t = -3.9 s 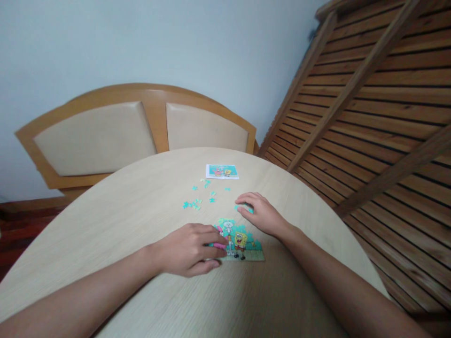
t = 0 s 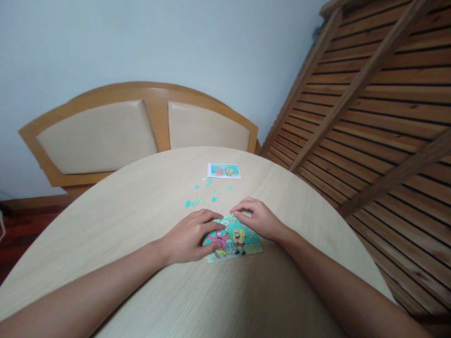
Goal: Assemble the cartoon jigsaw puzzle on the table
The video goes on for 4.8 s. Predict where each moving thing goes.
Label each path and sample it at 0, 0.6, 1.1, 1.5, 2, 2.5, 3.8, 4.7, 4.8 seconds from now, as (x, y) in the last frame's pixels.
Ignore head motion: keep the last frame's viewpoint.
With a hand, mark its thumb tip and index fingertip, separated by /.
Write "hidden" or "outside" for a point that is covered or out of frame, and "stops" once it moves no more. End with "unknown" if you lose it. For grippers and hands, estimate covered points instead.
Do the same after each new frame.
partly assembled SpongeBob jigsaw puzzle: (230, 239) (230, 239) (230, 239) (230, 239) (230, 239) (230, 239) (230, 239) (240, 247) (242, 247)
left hand: (221, 245)/(227, 231) (221, 247)/(228, 231) (220, 248)/(229, 231) (201, 206)/(205, 201) (202, 206)/(205, 207) (206, 208)/(208, 203) (202, 204)/(209, 199) (208, 217)/(210, 217) (208, 216)/(210, 217)
right hand: (234, 213)/(229, 214) (231, 215)/(228, 216) (232, 218)/(231, 218) (230, 221)/(229, 217) (227, 212)/(229, 213) (229, 207)/(225, 200) (208, 209)/(201, 206) (226, 215)/(218, 206) (224, 214)/(215, 207)

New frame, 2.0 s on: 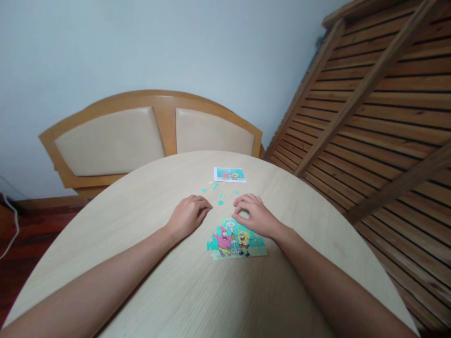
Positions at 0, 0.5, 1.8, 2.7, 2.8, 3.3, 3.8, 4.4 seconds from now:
partly assembled SpongeBob jigsaw puzzle: (235, 239) (235, 239) (235, 239) (247, 249) stops
small turquoise puzzle piece: (221, 203) (221, 203) hidden hidden hidden (226, 217) (229, 220) (226, 222)
left hand: (209, 208)/(212, 210) (214, 211)/(215, 205) (209, 207)/(215, 202) (215, 219)/(217, 219) (215, 219)/(217, 220) (216, 219)/(218, 220) (218, 221)/(220, 222) (222, 222)/(224, 223)
right hand: (234, 215)/(236, 216) (236, 210)/(232, 203) (216, 212)/(208, 209) (233, 218)/(225, 209) (231, 217)/(222, 210) (229, 219)/(225, 215) (229, 222)/(227, 218) (227, 224)/(225, 222)

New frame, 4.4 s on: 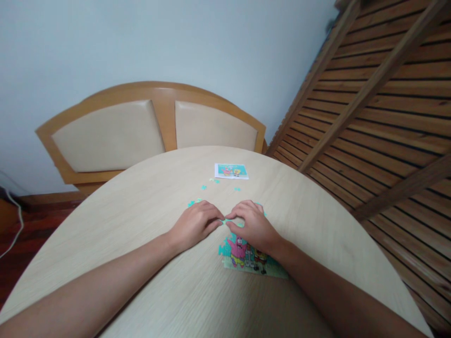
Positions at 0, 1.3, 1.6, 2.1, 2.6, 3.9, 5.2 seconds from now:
partly assembled SpongeBob jigsaw puzzle: (251, 254) (241, 240) stops
left hand: (223, 222)/(225, 222) (216, 220)/(224, 221) (214, 218)/(221, 217) (200, 210)/(205, 203) (210, 220)/(218, 219) (202, 207)/(206, 204) (211, 211)/(213, 214)
right hand: (227, 224)/(226, 221) (228, 243)/(226, 229) (227, 238)/(225, 224) (256, 210)/(255, 206) (255, 211)/(254, 209) (238, 222)/(235, 216) (238, 223)/(234, 216)

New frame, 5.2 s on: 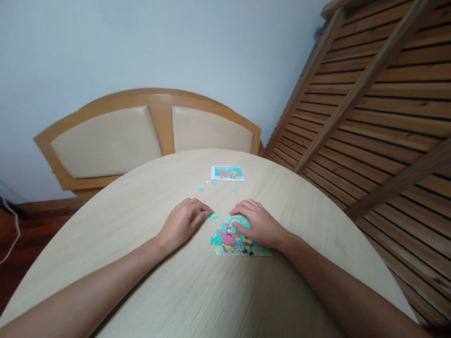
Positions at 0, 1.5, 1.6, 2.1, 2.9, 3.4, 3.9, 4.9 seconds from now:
small turquoise puzzle piece: hidden hidden hidden hidden (189, 207) (195, 214) (199, 218) (215, 220)
left hand: (208, 213)/(210, 215) (217, 221)/(221, 220) (217, 221)/(221, 220) (219, 223)/(222, 226) (193, 210)/(196, 206) (189, 212)/(195, 213) (192, 215)/(196, 218) (215, 221)/(215, 224)
right hand: (235, 223)/(231, 217) (228, 216)/(224, 216) (227, 217)/(224, 217) (226, 222)/(223, 218) (225, 241)/(222, 226) (223, 239)/(219, 222) stops

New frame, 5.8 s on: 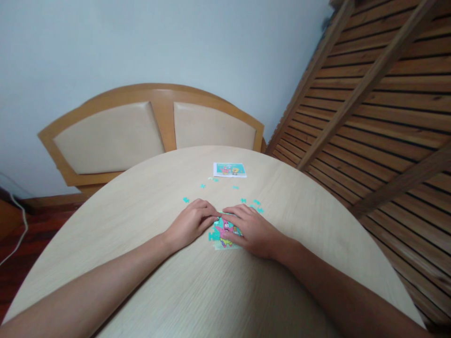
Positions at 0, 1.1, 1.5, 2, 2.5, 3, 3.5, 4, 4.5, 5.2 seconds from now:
small teal puzzle piece: (186, 200) (185, 199) (197, 207) (212, 217) (215, 219) (214, 219) (213, 221) (215, 226) (213, 230) (213, 230)
left hand: (218, 219)/(221, 220) (188, 203)/(190, 197) (198, 210)/(203, 203) (214, 220)/(216, 214) (217, 222)/(219, 218) (213, 220)/(217, 217) (212, 225)/(215, 218) (214, 226)/(216, 224) (208, 209)/(211, 207) (206, 208)/(208, 193)

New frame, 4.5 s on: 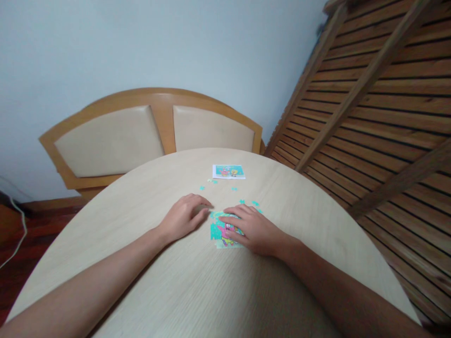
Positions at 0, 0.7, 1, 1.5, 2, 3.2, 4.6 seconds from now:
partly assembled SpongeBob jigsaw puzzle: (235, 231) (235, 231) (235, 231) (235, 231) (230, 234) (224, 235) (227, 237)
small turquoise puzzle piece: (202, 188) (202, 197) (202, 200) (204, 206) (212, 211) hidden hidden
left hand: (207, 210)/(211, 208) (205, 210)/(207, 195) (202, 205)/(205, 199) (202, 207)/(208, 202) (211, 213)/(214, 203) (221, 256)/(229, 237) (220, 256)/(233, 238)
right hand: (226, 234)/(218, 221) (225, 235)/(218, 222) (225, 237)/(218, 224) (225, 237)/(218, 224) (223, 230)/(219, 219) (243, 212)/(241, 210) (246, 207)/(243, 204)

